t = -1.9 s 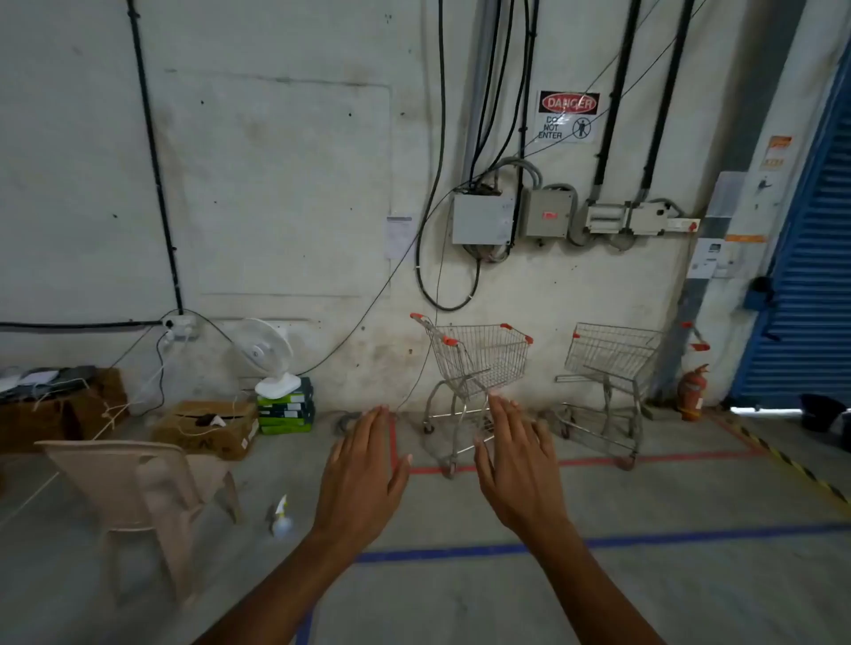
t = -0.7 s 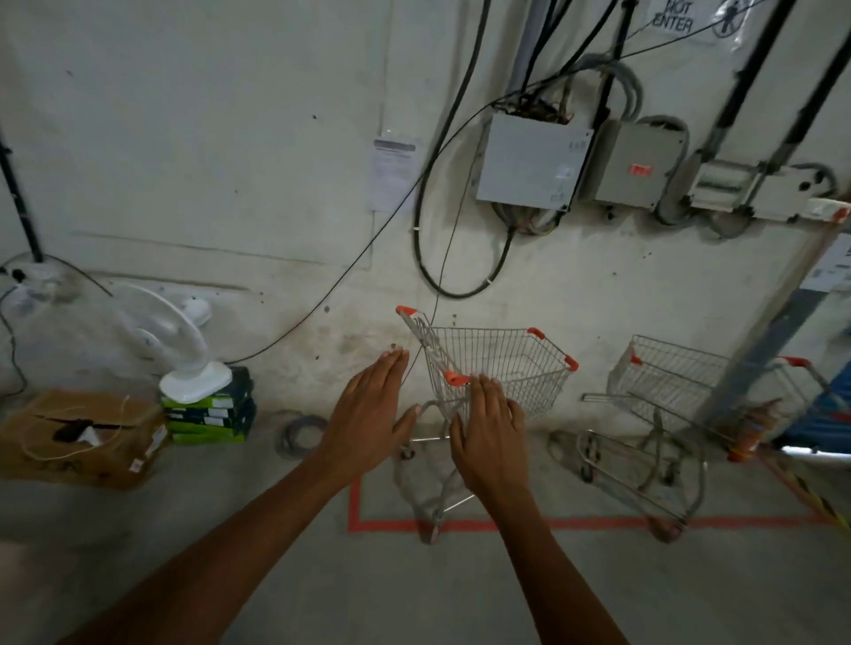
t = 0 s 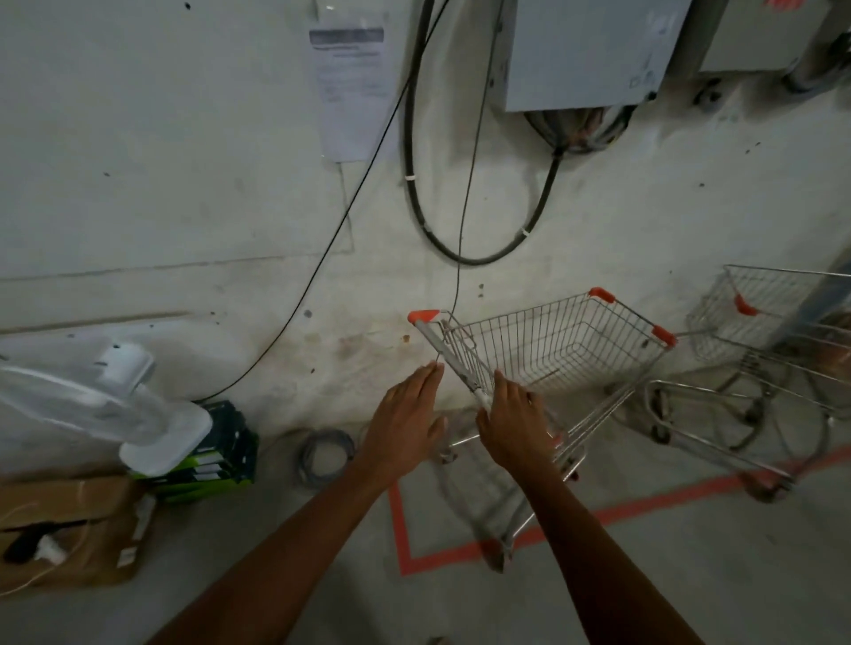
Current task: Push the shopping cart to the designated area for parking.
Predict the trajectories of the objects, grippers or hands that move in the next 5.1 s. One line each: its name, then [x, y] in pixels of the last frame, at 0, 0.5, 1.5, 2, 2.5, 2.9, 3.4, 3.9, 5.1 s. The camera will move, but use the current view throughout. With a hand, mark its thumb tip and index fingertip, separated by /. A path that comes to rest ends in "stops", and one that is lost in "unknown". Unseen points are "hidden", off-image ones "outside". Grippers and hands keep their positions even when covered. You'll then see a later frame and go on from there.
wire shopping cart with red handle ends and two red corner caps: [539, 372] [537, 396] [550, 437] [583, 499] [620, 572] outside outside outside hidden
left hand: [445, 418]/[437, 364] [446, 380]/[464, 360] [418, 385]/[428, 378] [427, 395]/[435, 393] [455, 405]/[468, 406] [518, 446]/[531, 448] [636, 614]/[648, 618] outside unknown
right hand: [479, 410]/[503, 376] [472, 391]/[491, 400] [451, 427]/[464, 442] [434, 452]/[438, 471] [441, 463]/[439, 482] [484, 508]/[480, 525] outside outside unknown

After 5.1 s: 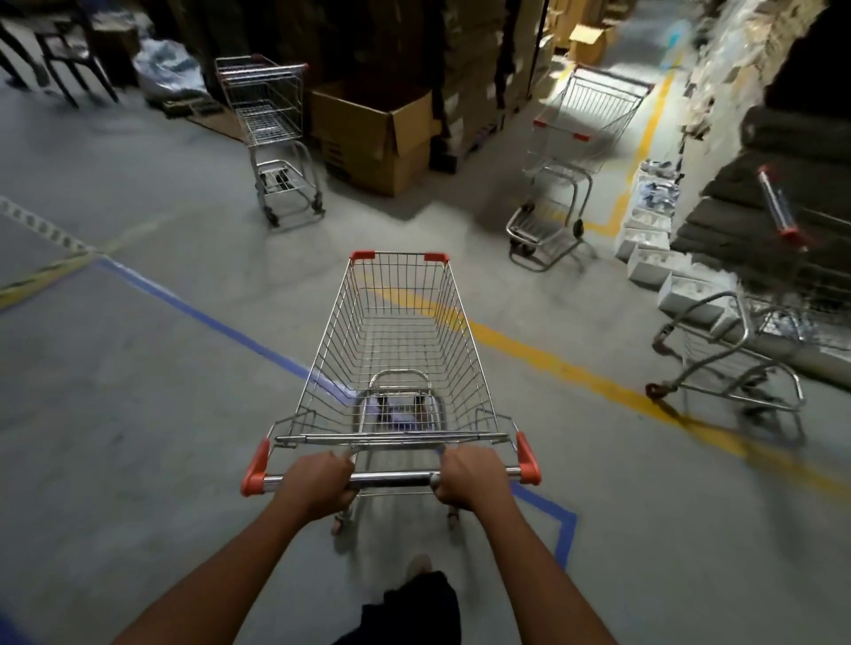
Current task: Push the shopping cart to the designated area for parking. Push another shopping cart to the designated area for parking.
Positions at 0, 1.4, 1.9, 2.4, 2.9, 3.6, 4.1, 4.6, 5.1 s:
wire shopping cart with red handle ends and two red corner caps: [398, 370] [404, 232] [471, 252] [556, 269] [602, 259] [605, 311] [597, 375] [584, 391] [588, 383]
left hand: [357, 485]/[345, 478] [455, 284]/[443, 290] [531, 275]/[522, 286] [594, 268]/[593, 284] [621, 249]/[623, 264] [633, 290]/[639, 318] [627, 344]/[636, 375] [619, 361]/[631, 388] [584, 333]/[582, 372]
right hand: [436, 478]/[451, 471] [470, 248]/[469, 246] [507, 240]/[507, 236] [551, 242]/[542, 241] [568, 237]/[556, 241] [563, 281]/[551, 284] [548, 331]/[537, 330] [541, 342]/[530, 339] [551, 328]/[533, 335]

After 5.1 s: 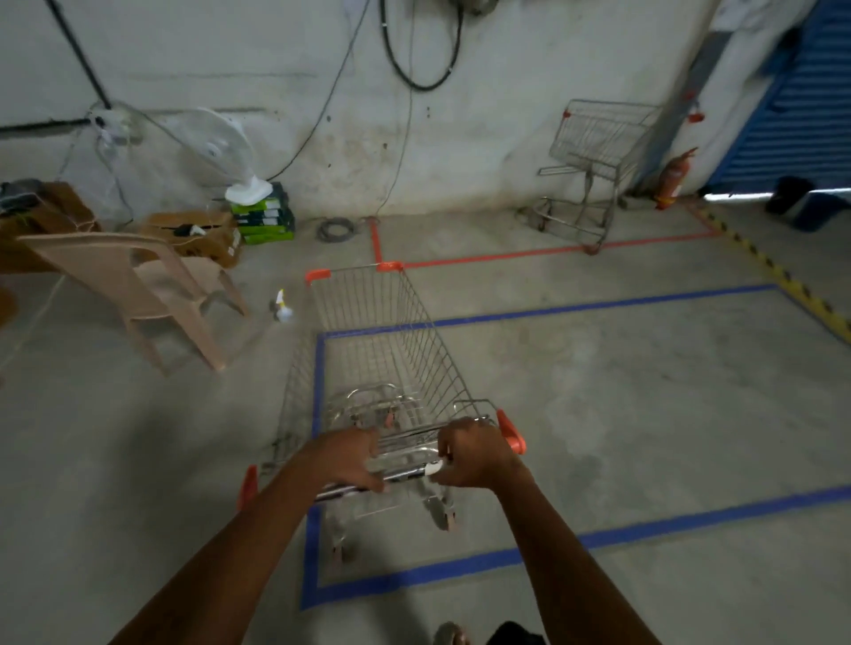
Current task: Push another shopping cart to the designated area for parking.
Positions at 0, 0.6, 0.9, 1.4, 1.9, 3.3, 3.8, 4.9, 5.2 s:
wire shopping cart with red handle ends and two red corner caps: [372, 386] [350, 412] stops
wire shopping cart with red handle ends and one red corner cap: [601, 157] [601, 157] [601, 157] [601, 157] [601, 157] [601, 157] [595, 154] [627, 171] [639, 176]
left hand: [394, 487]/[377, 456] [585, 312]/[576, 308] [654, 252]/[646, 243] [693, 185]/[688, 176] [722, 153]/[716, 145] [715, 101]/[692, 105] [697, 115]/[690, 119] [719, 113]/[721, 117] [721, 112]/[723, 116]
right hand: [434, 471]/[447, 454] [635, 334]/[626, 327] [699, 277]/[694, 267] [732, 197]/[733, 189] [756, 139]/[764, 126] [704, 104]/[688, 97] [698, 109]/[691, 111] [704, 102]/[696, 103] [704, 100]/[693, 104]

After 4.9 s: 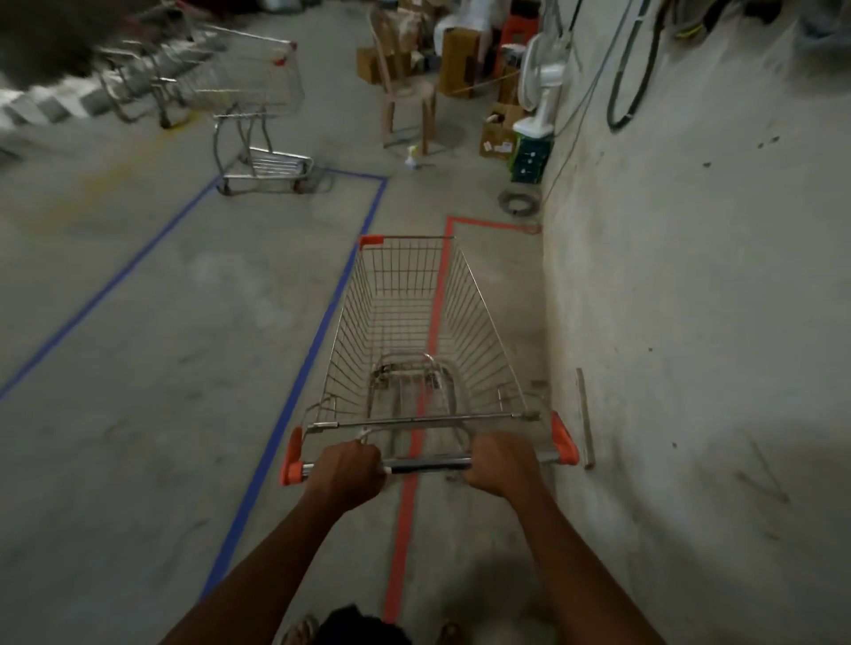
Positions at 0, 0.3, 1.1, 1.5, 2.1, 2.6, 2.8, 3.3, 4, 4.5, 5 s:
wire shopping cart with red handle ends and one red corner cap: [415, 352] [380, 341] [279, 286] [229, 250] [155, 214] [102, 185] [77, 171] [24, 142] [17, 123] [37, 111] [58, 106]
left hand: [387, 470]/[369, 468] [368, 442]/[353, 445] [292, 321]/[283, 332] [247, 261]/[242, 269] [173, 200]/[168, 210] [96, 164]/[92, 172] [64, 147]/[60, 155] [0, 113]/outside outside outside outside
right hand: [461, 466]/[480, 458] [442, 426]/[457, 416] [349, 294]/[355, 286] [297, 233]/[300, 229] [217, 178]/[222, 178] [143, 145]/[149, 145] [111, 130]/[120, 130] [50, 101]/[55, 98] outside outside outside

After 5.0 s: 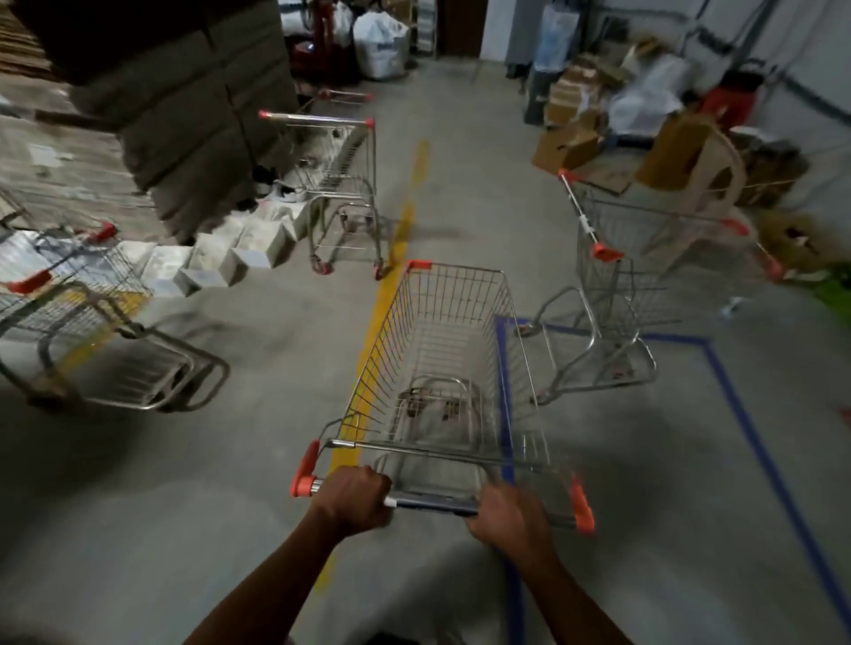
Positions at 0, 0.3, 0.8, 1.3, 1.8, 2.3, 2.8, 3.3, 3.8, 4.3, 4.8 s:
wire shopping cart with red handle ends and one red corner cap: [445, 379] [431, 371] [427, 370] [428, 367] [447, 369] [529, 374] [611, 370] [665, 374] [692, 378] [706, 380] [705, 372]
left hand: [388, 505]/[372, 497] [337, 462]/[328, 453] [287, 397]/[282, 395] [275, 350]/[279, 346] [305, 317]/[308, 311] [405, 307]/[412, 304] [499, 302]/[506, 300] [560, 296]/[564, 294] [596, 299]/[599, 299] [607, 303]/[611, 304] [602, 288]/[622, 286]
right hand: [467, 511]/[479, 512] [411, 492]/[427, 491] [315, 447]/[345, 469] [288, 397]/[305, 422] [300, 351]/[313, 378] [404, 336]/[412, 366] [505, 336]/[512, 359] [575, 332]/[571, 355] [607, 334]/[606, 351] [620, 324]/[624, 355] [615, 290]/[631, 323]

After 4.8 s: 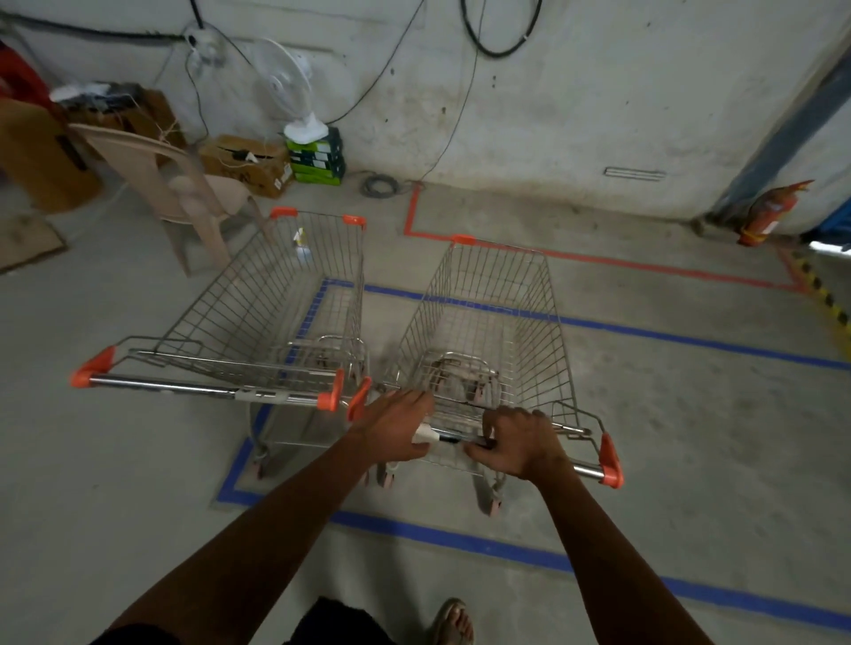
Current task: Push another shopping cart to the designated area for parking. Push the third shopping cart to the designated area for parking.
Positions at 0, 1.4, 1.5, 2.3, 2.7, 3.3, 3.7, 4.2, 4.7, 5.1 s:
wire shopping cart with red handle ends and two red corner caps: [286, 326] [284, 318] [281, 319] [239, 312] [215, 321] hidden hidden hidden hidden hidden
left hand: [428, 444]/[428, 413] [220, 390]/[218, 381] [224, 390]/[221, 382] [241, 397]/[243, 369] [320, 428]/[327, 417] outside outside unknown
right hand: [461, 441]/[490, 431] [244, 393]/[274, 395] [248, 391]/[278, 393] [270, 382]/[280, 388] [373, 456]/[375, 450] outside outside unknown

